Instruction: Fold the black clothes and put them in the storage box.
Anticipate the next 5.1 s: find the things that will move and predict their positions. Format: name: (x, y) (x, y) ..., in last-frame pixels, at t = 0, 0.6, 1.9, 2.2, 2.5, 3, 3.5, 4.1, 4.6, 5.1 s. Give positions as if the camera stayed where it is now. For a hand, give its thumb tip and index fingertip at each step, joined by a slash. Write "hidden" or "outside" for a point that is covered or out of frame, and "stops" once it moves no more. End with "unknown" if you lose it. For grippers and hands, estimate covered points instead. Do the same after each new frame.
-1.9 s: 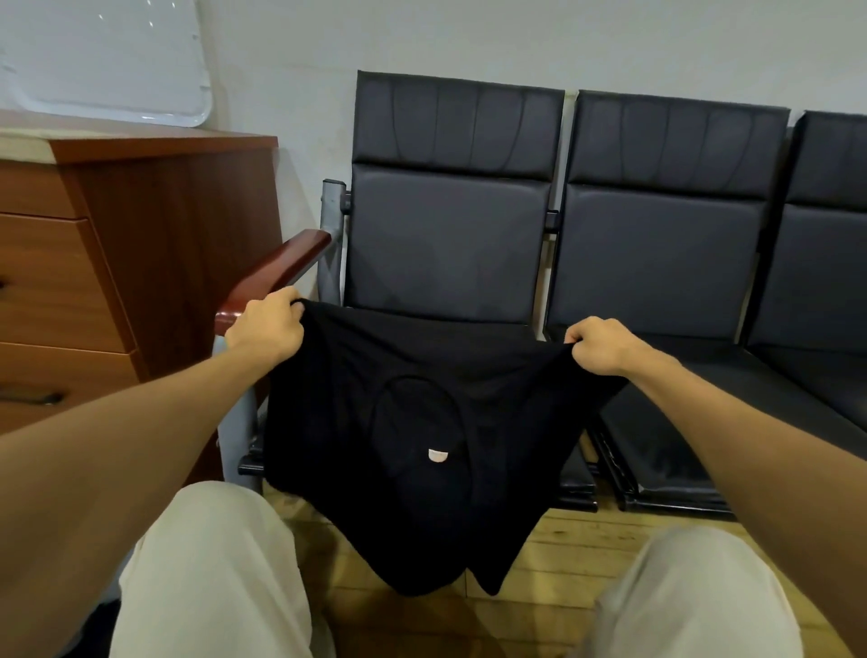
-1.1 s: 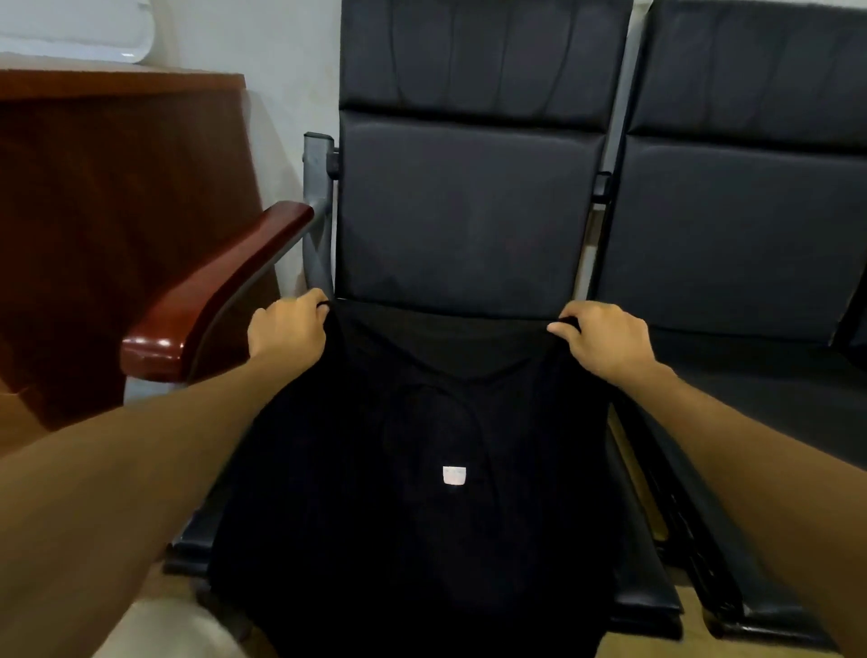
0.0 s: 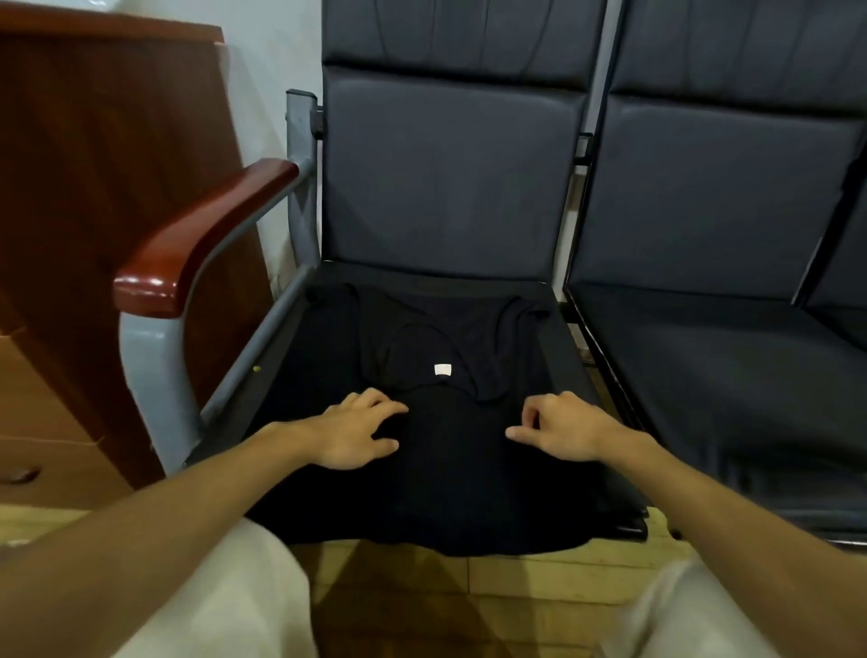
black T-shirt: (431, 421) (439, 430) (433, 435) (436, 417) (436, 403) (423, 403) (428, 424) (431, 424) (436, 418) (440, 392)
left hand: (399, 442)/(407, 404) (408, 459)/(428, 416) (379, 466)/(397, 466) (381, 424)/(378, 429) (329, 442)/(343, 435) (255, 408)/(285, 396) (252, 411)/(265, 416) (267, 374)/(274, 376) (302, 353)/(293, 355) (319, 291)/(305, 298)
right hand: (506, 433)/(527, 435) (515, 441)/(548, 454) (540, 589)/(539, 504) (545, 521)/(524, 473) (587, 446)/(560, 430) (576, 441)/(555, 444) (564, 420)/(572, 413) (594, 387)/(596, 388) (557, 367)/(550, 367) (543, 322)/(545, 327)

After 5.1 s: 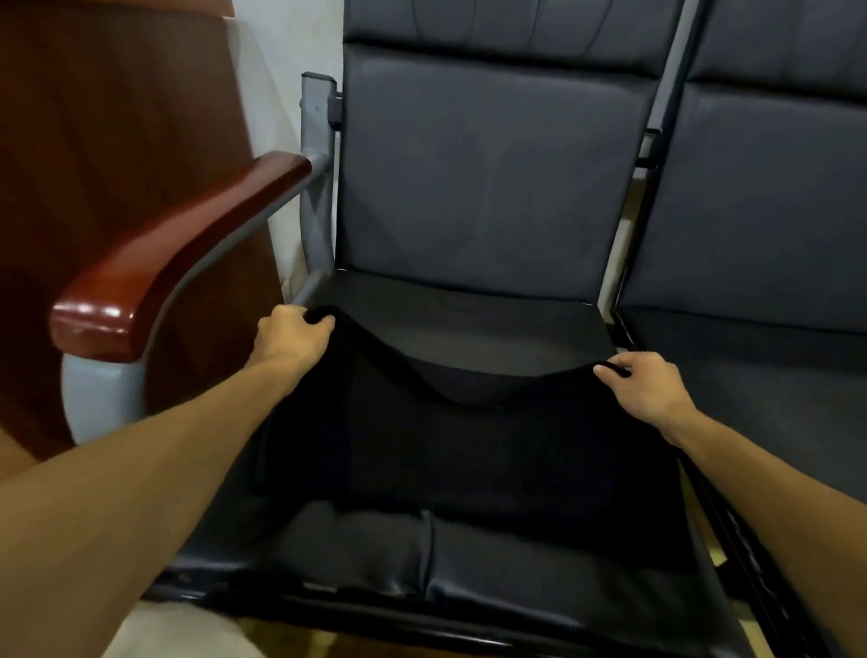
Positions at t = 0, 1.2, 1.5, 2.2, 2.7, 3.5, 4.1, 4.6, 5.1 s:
black T-shirt: (467, 445) (464, 455) (439, 451) (426, 463) (490, 496) (573, 493) (446, 479) (439, 477) (436, 480)
left hand: (327, 314)/(311, 321) (311, 479)/(340, 429) (269, 438)/(281, 393) (287, 415)/(268, 397) (410, 375)/(406, 367) (584, 476)/(588, 435) (435, 494)/(441, 469) (438, 494)/(433, 471) (465, 557)/(447, 476)
right hand: (599, 364)/(599, 368) (624, 520)/(608, 463) (557, 489)/(546, 442) (444, 481)/(445, 442) (567, 445)/(560, 418) (693, 465)/(663, 446) (494, 465)/(484, 429) (515, 468)/(507, 460) (569, 568)/(567, 586)

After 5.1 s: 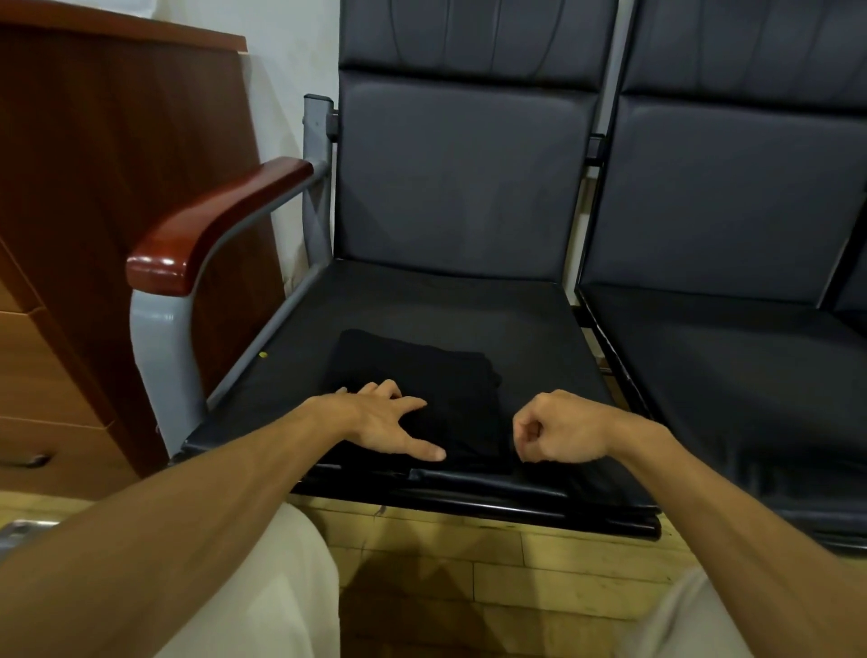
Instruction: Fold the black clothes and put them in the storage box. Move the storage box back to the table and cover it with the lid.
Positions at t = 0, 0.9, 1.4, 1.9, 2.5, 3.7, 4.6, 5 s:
black T-shirt: (417, 396) (411, 410) (237, 356) outside outside outside stops
grey plastic storage box: (14, 533) (14, 533) (14, 533) (14, 533) (14, 533) (14, 533) outside outside
left hand: (439, 445)/(428, 400) (362, 352)/(342, 347) (94, 302)/(105, 285) outside outside (1, 474)/(30, 473) unknown
right hand: (521, 452)/(518, 460) (432, 381)/(456, 382) (259, 321)/(256, 297) outside outside (53, 427)/(54, 426) outside (64, 576)/(69, 538)

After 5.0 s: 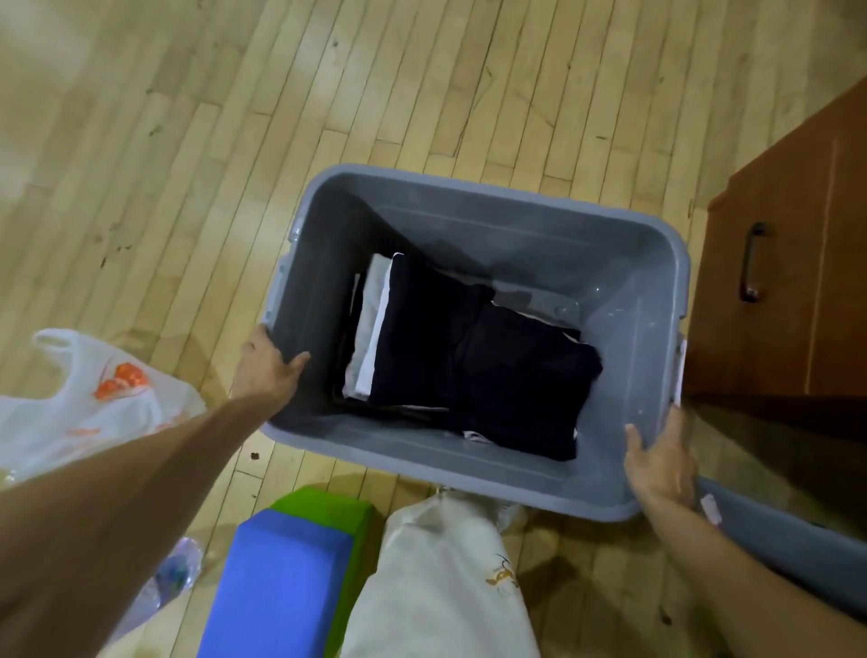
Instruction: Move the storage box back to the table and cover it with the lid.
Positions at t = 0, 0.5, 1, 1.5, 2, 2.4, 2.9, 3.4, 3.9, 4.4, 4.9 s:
grey plastic storage box: (474, 342) (482, 333) outside hidden hidden hidden hidden hidden hidden outside outside
left hand: (302, 353)/(268, 336) (260, 341)/(243, 335) unknown
right hand: (630, 428)/(664, 409) (705, 410)/(729, 395) unknown

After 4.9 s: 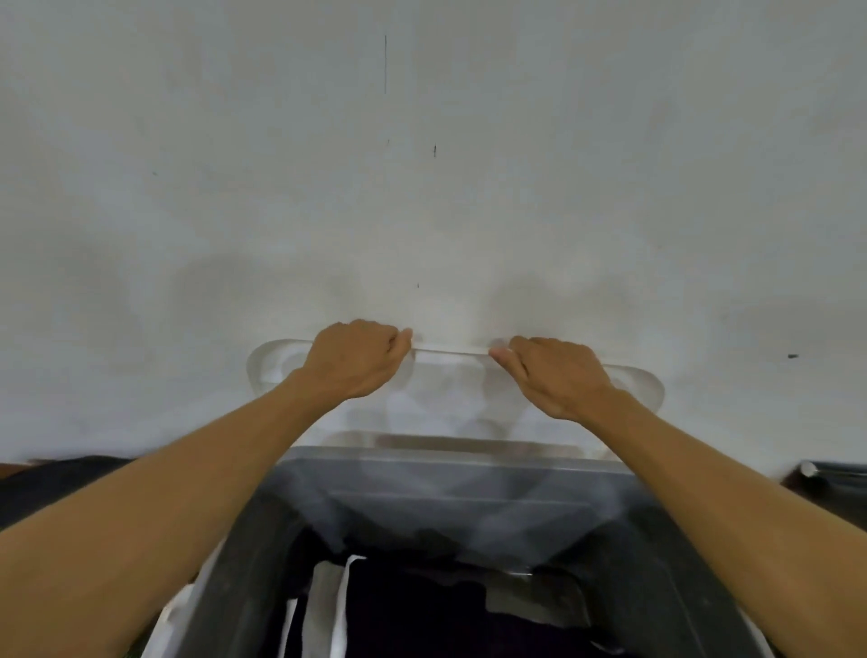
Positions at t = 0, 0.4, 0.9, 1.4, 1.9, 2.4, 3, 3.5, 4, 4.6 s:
white plastic box lid: (454, 400) (488, 405) (485, 474) (484, 629) outside outside (534, 652) outside outside (449, 628)
left hand: (404, 324)/(375, 360) (425, 347)/(380, 383) (448, 607)/(433, 526) outside outside outside outside outside/(171, 643) outside outside
right hand: (495, 348)/(519, 367) (586, 358)/(607, 392) (693, 645)/(670, 562) outside outside outside outside/(347, 629) outside/(352, 616) outside/(348, 616) outside

